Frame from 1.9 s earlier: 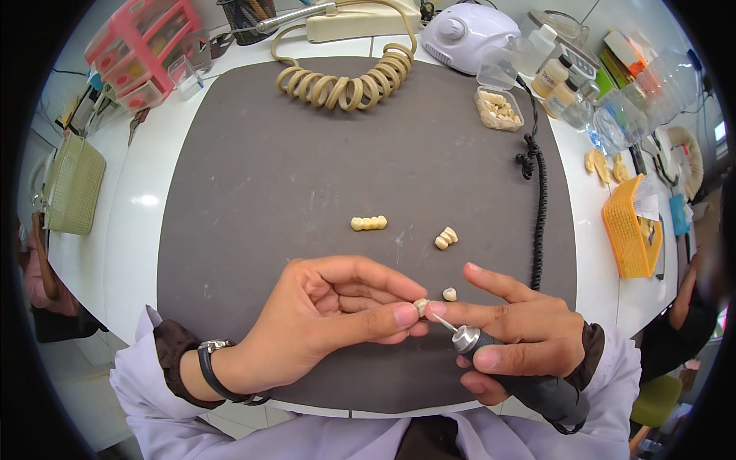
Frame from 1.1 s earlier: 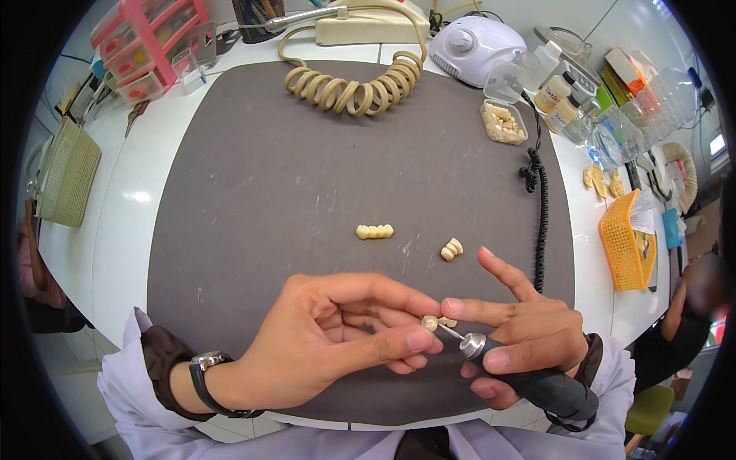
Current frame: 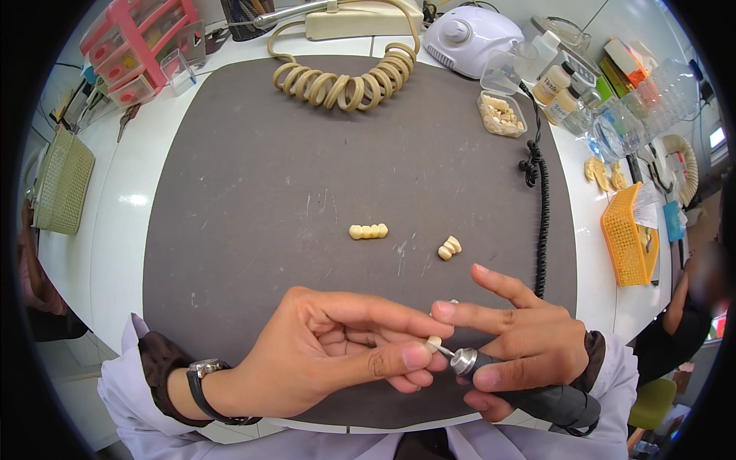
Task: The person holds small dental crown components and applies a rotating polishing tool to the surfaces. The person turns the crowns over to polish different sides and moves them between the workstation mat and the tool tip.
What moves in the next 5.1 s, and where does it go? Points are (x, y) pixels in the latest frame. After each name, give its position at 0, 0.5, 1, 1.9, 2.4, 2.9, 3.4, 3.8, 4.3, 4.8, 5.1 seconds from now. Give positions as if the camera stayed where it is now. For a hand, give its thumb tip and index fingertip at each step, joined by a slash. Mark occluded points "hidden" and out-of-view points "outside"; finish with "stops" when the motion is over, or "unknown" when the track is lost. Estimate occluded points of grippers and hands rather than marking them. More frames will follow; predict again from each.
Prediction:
black rotary polishing handpiece: (527, 392) (525, 396) (525, 396) (525, 398) (532, 389) (557, 315) (568, 314) (582, 311) stops
single ivory dental crown: (432, 344) (433, 346) (434, 349) (430, 347) (423, 334) (399, 328) (378, 321) stops
single ivory dental crown: (453, 304) (453, 304) (453, 304) (453, 304) (453, 304) (453, 304) (453, 304) (453, 304) (453, 304) (453, 304) (467, 325)
left hand: (420, 350)/(437, 325) (418, 353)/(436, 329) (417, 363)/(438, 332) (417, 355)/(426, 336) (416, 346)/(418, 329) (391, 341)/(388, 327) (328, 396)/(353, 366) (418, 335)/(446, 308) (425, 330)/(441, 306) (433, 341)/(444, 317) (434, 338)/(446, 315)
right hand: (459, 398)/(464, 388) (460, 404)/(463, 382) (460, 405)/(464, 382) (462, 405)/(466, 385) (468, 391)/(478, 380) (529, 309)/(538, 262) (532, 298)/(537, 253) (554, 292)/(559, 244) (535, 298)/(547, 249) (537, 288)/(549, 245) (541, 284)/(549, 241)

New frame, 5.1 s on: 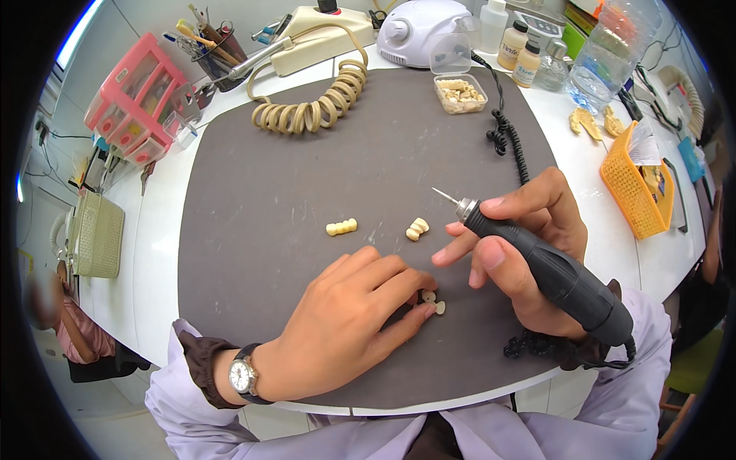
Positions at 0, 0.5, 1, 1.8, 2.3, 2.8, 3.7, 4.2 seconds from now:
black rotary polishing handpiece: (546, 268) (552, 255) (544, 278) (529, 295) (526, 291) (529, 288) stops
single ivory dental crown: (429, 296) (429, 292) (411, 263) (412, 256) (410, 247) (409, 253) (333, 429) (265, 434)
left hand: (420, 316)/(426, 292) (424, 302)/(421, 288) (401, 247)/(408, 254) (399, 244)/(416, 242) (405, 258)/(419, 234) (405, 270)/(406, 243) (332, 439)/(341, 433) (273, 442)/(285, 437)
right hand: (489, 244)/(497, 199) (498, 224)/(499, 188) (488, 267)/(506, 208) (455, 301)/(467, 253) (454, 294)/(467, 244) (456, 292)/(471, 242) (467, 298)/(491, 232) (467, 297)/(493, 235)

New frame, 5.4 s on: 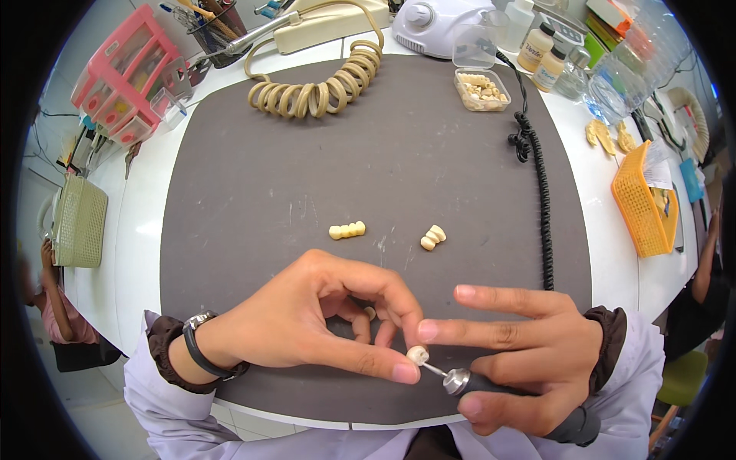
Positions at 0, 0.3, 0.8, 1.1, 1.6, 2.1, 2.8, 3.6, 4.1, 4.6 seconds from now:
black rotary polishing handpiece: (524, 409) (516, 400) (513, 403) (509, 400) (516, 401) (513, 399) (513, 394) (524, 391) stops
right hand: (469, 420)/(472, 398) (454, 404)/(452, 394) (448, 407)/(449, 394) (449, 405)/(451, 393) (451, 392)/(448, 391) (449, 396)/(450, 391) (458, 390)/(458, 384) (462, 407)/(460, 378) (461, 395)/(462, 380) (458, 397)/(458, 378)

